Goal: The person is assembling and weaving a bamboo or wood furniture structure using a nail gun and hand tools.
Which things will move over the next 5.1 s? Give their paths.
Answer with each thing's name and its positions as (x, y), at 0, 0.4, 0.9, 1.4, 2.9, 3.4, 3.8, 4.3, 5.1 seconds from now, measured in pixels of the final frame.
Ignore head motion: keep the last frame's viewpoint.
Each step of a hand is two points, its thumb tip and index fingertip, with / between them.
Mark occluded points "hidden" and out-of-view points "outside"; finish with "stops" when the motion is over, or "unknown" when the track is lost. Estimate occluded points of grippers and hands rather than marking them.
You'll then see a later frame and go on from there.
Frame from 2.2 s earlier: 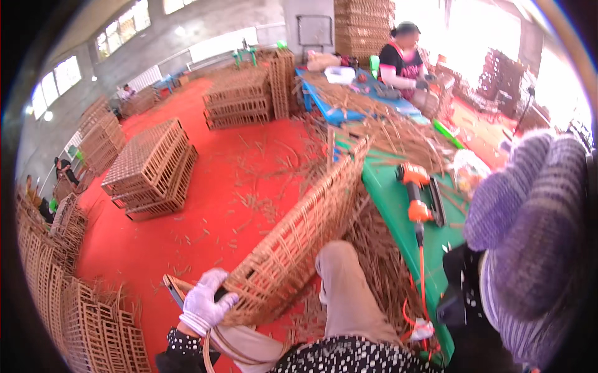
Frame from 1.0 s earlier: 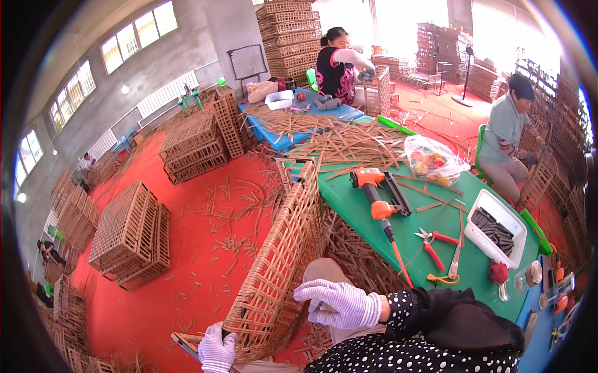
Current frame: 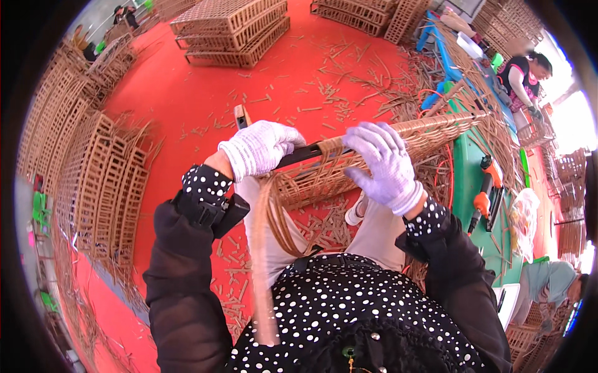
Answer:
woven wicker panel with black metal frame: (348, 166) (338, 171) (330, 178) (338, 172) (328, 138) (315, 119) (296, 172) (290, 179) (303, 119)
flat tan wrapping strip: hidden hidden (328, 64) (385, 80) hidden hidden hidden hidden hidden
left hand: (287, 148)/(298, 143) (249, 167)/(252, 127) (235, 178)/(230, 158) (281, 201)/(285, 186) (297, 88)/(279, 77) (286, 55)/(272, 60) (258, 192)/(267, 197) (261, 192)/(267, 199) (284, 96)/(274, 99)
right hand: (353, 170)/(349, 140) (319, 155)/(315, 127) (301, 143)/(299, 143) (365, 118)/(366, 135) (352, 61)/(337, 61) (321, 207)/(314, 212) (314, 206)/(301, 207) (313, 210)/(304, 209) (301, 218)/(299, 220)

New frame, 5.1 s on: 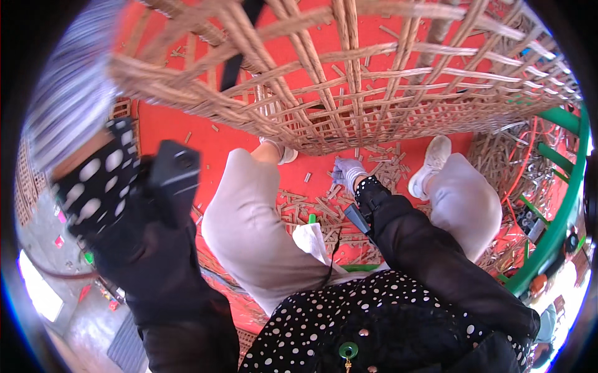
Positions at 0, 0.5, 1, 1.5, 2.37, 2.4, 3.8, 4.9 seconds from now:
woven wicker panel with black metal frame: (350, 84) (532, 300) outside outside outside outside outside (546, 302)
right hand: (336, 160)/(333, 162) (362, 213)/(365, 185) unknown

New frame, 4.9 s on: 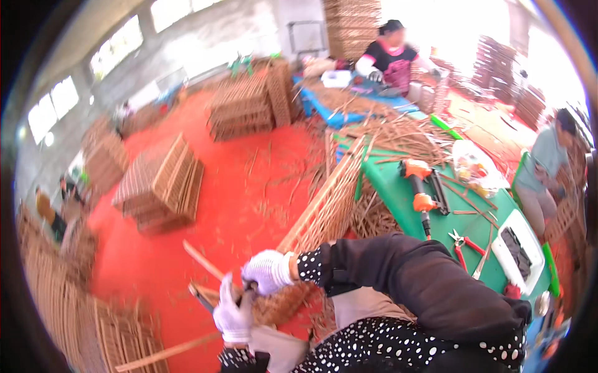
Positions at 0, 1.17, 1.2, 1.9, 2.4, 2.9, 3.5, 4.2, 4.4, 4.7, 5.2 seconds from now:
woven wicker panel with black metal frame: (313, 224) (341, 214) (339, 213) (335, 215) (321, 230) (287, 275) (285, 286) (337, 222) (343, 217) (329, 229) (272, 275)
flat tan wrapping strip: (206, 261) hidden hidden hidden (197, 273) (211, 271) (201, 272) hidden hidden hidden hidden
left hand: (249, 293)/(228, 274) (262, 299)/(252, 295) (262, 298)/(251, 294) (254, 299)/(249, 298) (253, 310)/(241, 302) (269, 299)/(252, 301) (279, 307)/(261, 311) (265, 318)/(257, 298) (266, 315)/(259, 302) (258, 320)/(253, 308) (231, 291)/(235, 279)
right hand: (256, 291)/(253, 285) (226, 278)/(233, 294) (226, 280)/(233, 296) (222, 287)/(228, 300) (218, 293)/(220, 298) (233, 261)/(253, 276) (202, 266)/(219, 275) (236, 297)/(244, 288) (267, 311)/(256, 296) (260, 308)/(257, 298) (242, 273)/(236, 266)

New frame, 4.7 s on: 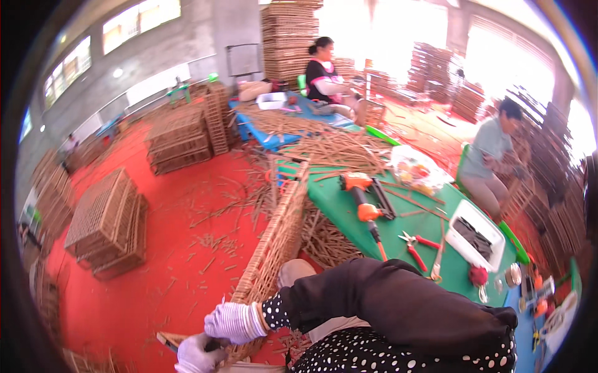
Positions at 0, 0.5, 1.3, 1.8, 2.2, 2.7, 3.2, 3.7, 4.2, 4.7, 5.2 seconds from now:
woven wicker panel with black metal frame: (273, 252) (227, 307) (233, 301) (240, 305) (251, 271) (259, 254) (260, 241) (253, 254) (239, 309) (239, 303) (252, 250)
flat tan wrapping strip: hidden hidden hidden (199, 323) (166, 329) (133, 333) hidden hidden hidden hidden hidden
left hand: (226, 354)/(218, 343) (191, 330)/(193, 317) (206, 323)/(206, 321) (183, 305)/(175, 313) (182, 292)/(172, 284) (165, 299)/(152, 293) (209, 343)/(195, 334) (211, 332)/(207, 332) (199, 330)/(193, 341) (173, 316)/(166, 319) (216, 349)/(209, 344)
right hand: (225, 342)/(218, 332) (197, 310)/(190, 303) (202, 315)/(195, 308) (213, 328)/(198, 312) (212, 320)/(207, 313) (197, 334)/(187, 327) (197, 332)/(191, 320) (201, 335)/(198, 328) (212, 331)/(196, 319) (214, 341)/(202, 332) (201, 347)/(192, 343)

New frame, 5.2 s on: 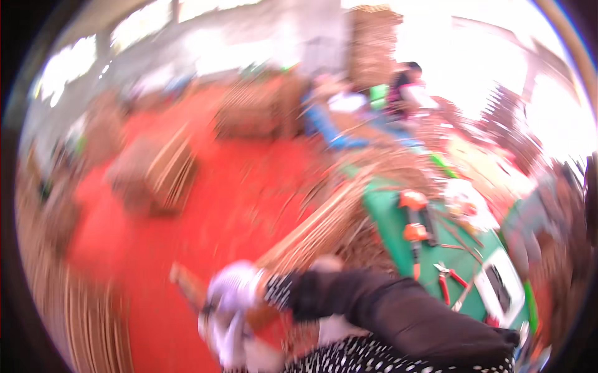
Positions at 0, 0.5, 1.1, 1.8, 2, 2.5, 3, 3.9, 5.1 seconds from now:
woven wicker panel with black metal frame: (313, 233) (334, 226) (339, 230) (334, 235) (329, 236) (331, 234) (343, 227) (349, 230) (342, 246)
left hand: (239, 312)/(233, 305) (217, 299)/(225, 297) (230, 301)/(233, 292) (209, 331)/(198, 307) (227, 313)/(220, 303) (215, 295)/(214, 290) (236, 307)/(233, 301) (235, 307)/(232, 302) (235, 310)/(237, 308)
right hand: (227, 305)/(218, 299) (217, 295)/(217, 293) (226, 307)/(224, 301) (225, 308)/(230, 300) (226, 307)/(227, 301) (230, 305)/(232, 294) (246, 315)/(250, 301) (353, 276)/(357, 255) (526, 216)/(517, 219)

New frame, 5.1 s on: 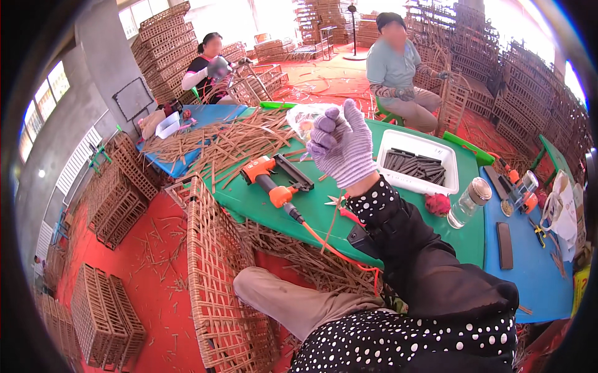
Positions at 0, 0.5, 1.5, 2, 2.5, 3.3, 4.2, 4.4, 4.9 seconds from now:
woven wicker panel with black metal frame: (222, 280) (215, 280) hidden hidden (221, 269) (222, 266) (210, 310) (206, 338) (193, 348)
orange and black nail gun: (273, 182) (273, 182) (273, 182) (273, 182) (273, 182) (273, 182) (263, 189) (286, 169) (269, 166)

